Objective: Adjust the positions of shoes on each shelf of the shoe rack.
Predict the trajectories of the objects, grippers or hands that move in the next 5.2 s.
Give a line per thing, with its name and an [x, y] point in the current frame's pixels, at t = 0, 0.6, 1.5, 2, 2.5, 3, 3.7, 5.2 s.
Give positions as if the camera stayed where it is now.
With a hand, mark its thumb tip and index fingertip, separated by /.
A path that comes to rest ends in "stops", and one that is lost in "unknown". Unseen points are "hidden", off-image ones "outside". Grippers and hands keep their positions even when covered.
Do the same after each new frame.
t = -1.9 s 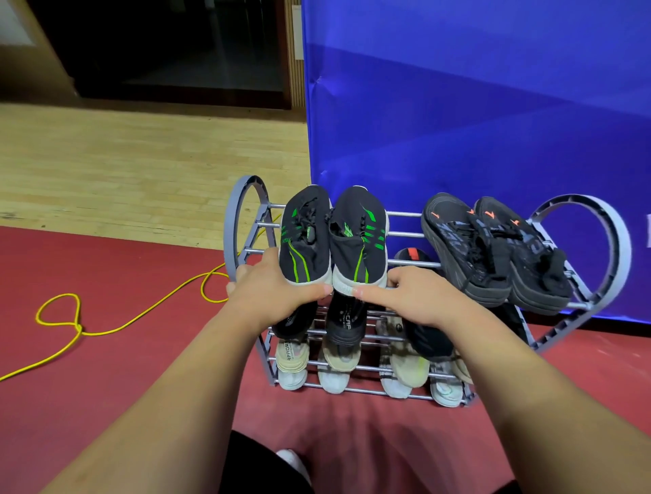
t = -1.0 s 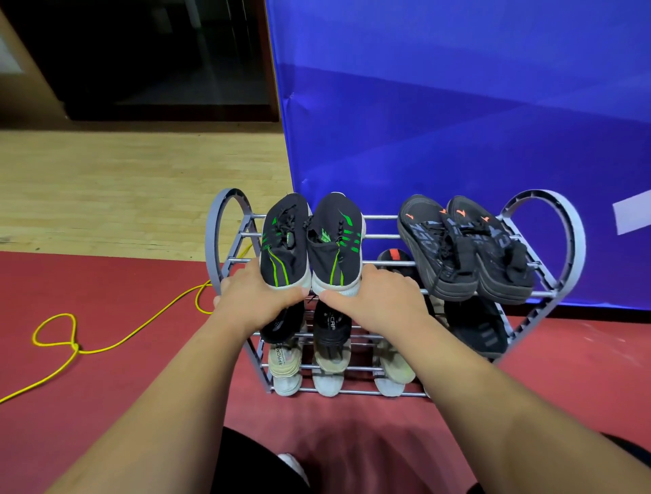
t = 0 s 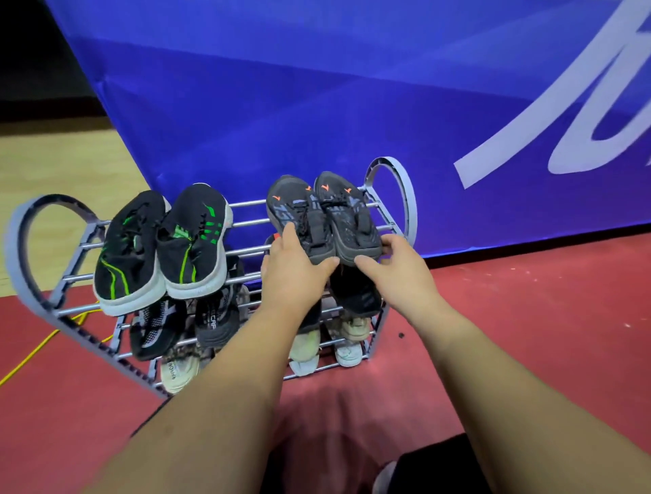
black sneaker with red heel stripe: [355, 290] [355, 290] [356, 291] [355, 290] [373, 297] [335, 357] [331, 356] [357, 294]
black sneaker with red heel stripe: [252, 248] [252, 248] [297, 297] [308, 296] [303, 298] [303, 298] [303, 298] [311, 295]
left hand: [344, 258]/[304, 231] [322, 268]/[292, 241] [301, 314]/[296, 332] [313, 313]/[310, 327] [264, 303]/[266, 311] [260, 302]/[258, 315] [301, 390]/[296, 388] [309, 306]/[304, 322]
right hand: [358, 258]/[371, 246] [383, 259]/[379, 250] [369, 309]/[375, 322] [362, 307]/[357, 308] [398, 320]/[388, 318] [406, 368]/[393, 359] [379, 283]/[378, 304] [370, 304]/[362, 300]

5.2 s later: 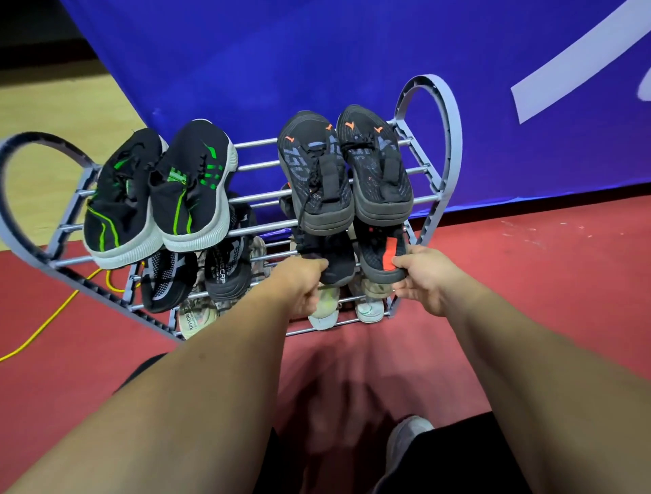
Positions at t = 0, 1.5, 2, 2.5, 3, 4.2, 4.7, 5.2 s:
black sneaker with red heel stripe: [380, 250] [371, 250] [368, 245] [368, 245] [368, 245] [373, 248] stops
black sneaker with red heel stripe: [325, 250] [261, 260] [253, 309] [309, 290] [309, 251] [318, 250] [326, 250] [326, 250]
left hand: [325, 261]/[320, 279] [222, 274]/[228, 270] [170, 303]/[177, 307] [257, 267]/[255, 276] [299, 256]/[302, 255] [344, 288]/[313, 267] [341, 281]/[312, 259] [334, 282]/[308, 255]
right hand: [395, 261]/[386, 256] [391, 259]/[395, 262] [348, 267]/[355, 287] [348, 299]/[354, 312] [319, 263]/[318, 276] [384, 260]/[383, 250] [384, 257]/[384, 247] [388, 248]/[393, 250]

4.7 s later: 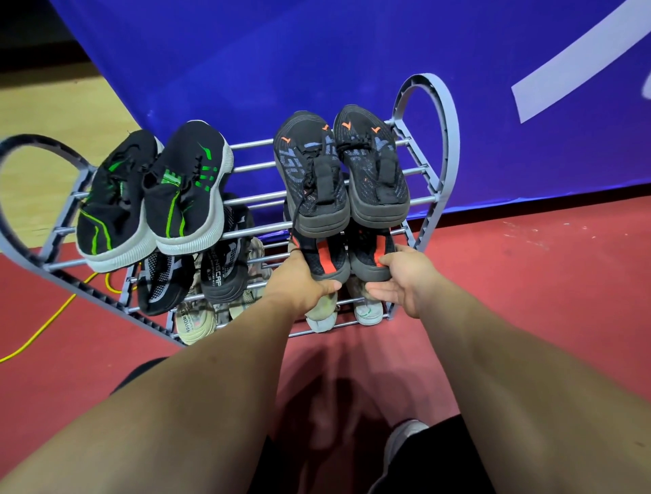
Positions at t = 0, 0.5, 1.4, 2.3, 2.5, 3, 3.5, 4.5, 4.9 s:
black knit sneaker with white lettering: [165, 281] [165, 281] [155, 283] [164, 276] [165, 277] [126, 303] [106, 358] [185, 299] [141, 287]
black knit sneaker with white lettering: [225, 265] [225, 265] [212, 274] [235, 272] [231, 275] [196, 284] [164, 280] stops
left hand: [338, 284]/[309, 262] [331, 285]/[304, 257] [160, 319]/[142, 301] [172, 297]/[148, 292] [156, 298]/[143, 289] [64, 337]/[71, 329] outside [116, 308]/[138, 333] [129, 302]/[135, 298]
right hand: [381, 260]/[382, 249] [385, 251]/[391, 252] [226, 287]/[234, 289] [242, 278]/[246, 271] [235, 275]/[243, 277] [218, 300]/[228, 311] [186, 295]/[191, 317] [205, 309]/[195, 306] [149, 299]/[146, 285]

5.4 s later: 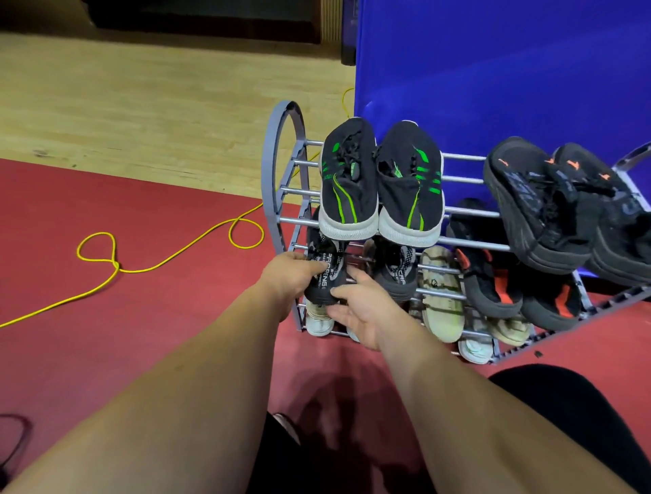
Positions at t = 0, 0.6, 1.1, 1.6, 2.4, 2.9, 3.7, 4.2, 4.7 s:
black knit sneaker with white lettering: [324, 267] [329, 262] [339, 262] [348, 261] stops
black knit sneaker with white lettering: [395, 270] [397, 266] [393, 266] [390, 265] [385, 261] stops
cream sneaker with yellow-green accent: [441, 293] [441, 293] [441, 293] [441, 293] [441, 293] [441, 293] [450, 309] [445, 317] [443, 306]
left hand: [326, 268]/[320, 265] [336, 299]/[314, 269] [349, 287]/[328, 261] [357, 285]/[338, 262] [375, 295]/[363, 289] [487, 366]/[489, 367] [452, 325]/[443, 328] [442, 326]/[441, 328] [437, 323]/[435, 326]
right hand: [329, 294]/[336, 268] [371, 288]/[412, 274] [376, 288]/[409, 275] [371, 283]/[399, 275] [415, 330]/[423, 321] [602, 403]/[611, 410] [514, 337]/[509, 349] [504, 336]/[494, 336] [495, 349]/[491, 353]

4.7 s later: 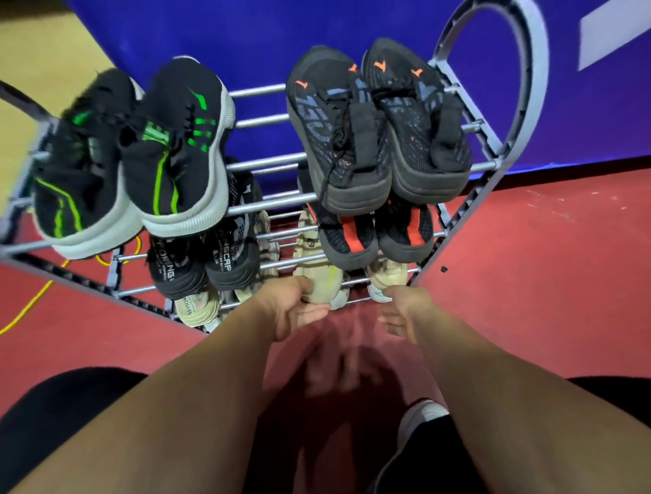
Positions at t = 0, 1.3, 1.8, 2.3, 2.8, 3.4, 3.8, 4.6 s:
cream sneaker with yellow-green accent: [317, 267] [344, 316] [330, 267] [336, 274] [338, 276] [335, 261] stops
left hand: [313, 289]/[318, 290] [288, 321]/[291, 319] [315, 293]/[317, 288] [324, 290]/[319, 291] [339, 290]/[327, 276] [343, 290]/[339, 289] [237, 319]/[240, 321] [203, 309]/[205, 311]
right hand: [382, 291]/[382, 295] [383, 322]/[378, 324] [343, 283]/[337, 279] [390, 294]/[386, 292] [392, 281]/[400, 268] [374, 298]/[379, 297] [288, 313]/[291, 315] [259, 300]/[251, 305]

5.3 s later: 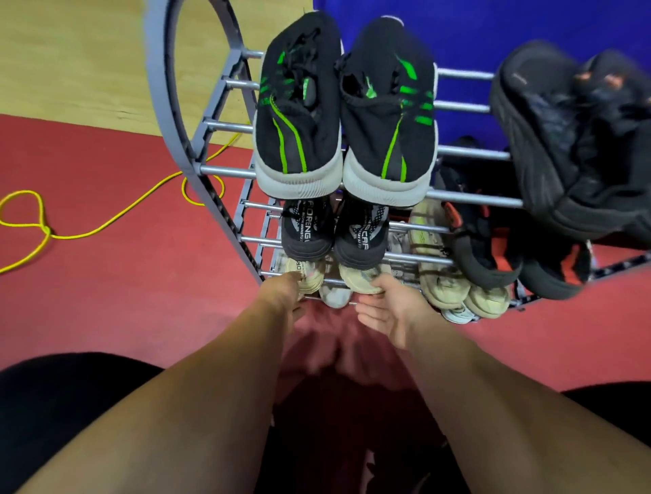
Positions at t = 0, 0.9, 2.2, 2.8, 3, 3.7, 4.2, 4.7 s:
beige sneaker with lettered heel: [364, 277] [451, 375] [348, 301] [360, 280] [360, 281] [347, 281] stops
left hand: [298, 276]/[301, 276] [352, 324]/[346, 332] [351, 288]/[348, 303] [300, 282]/[292, 288] [309, 283]/[283, 264] [313, 289]/[300, 264] [291, 322]/[281, 296] [211, 397]/[212, 369]
right hand: [370, 282]/[364, 294] [562, 373]/[558, 361] [358, 310]/[353, 310] [359, 283]/[379, 277] [368, 276]/[391, 275] [351, 283]/[361, 270] [366, 322]/[373, 314] [362, 401]/[363, 408]

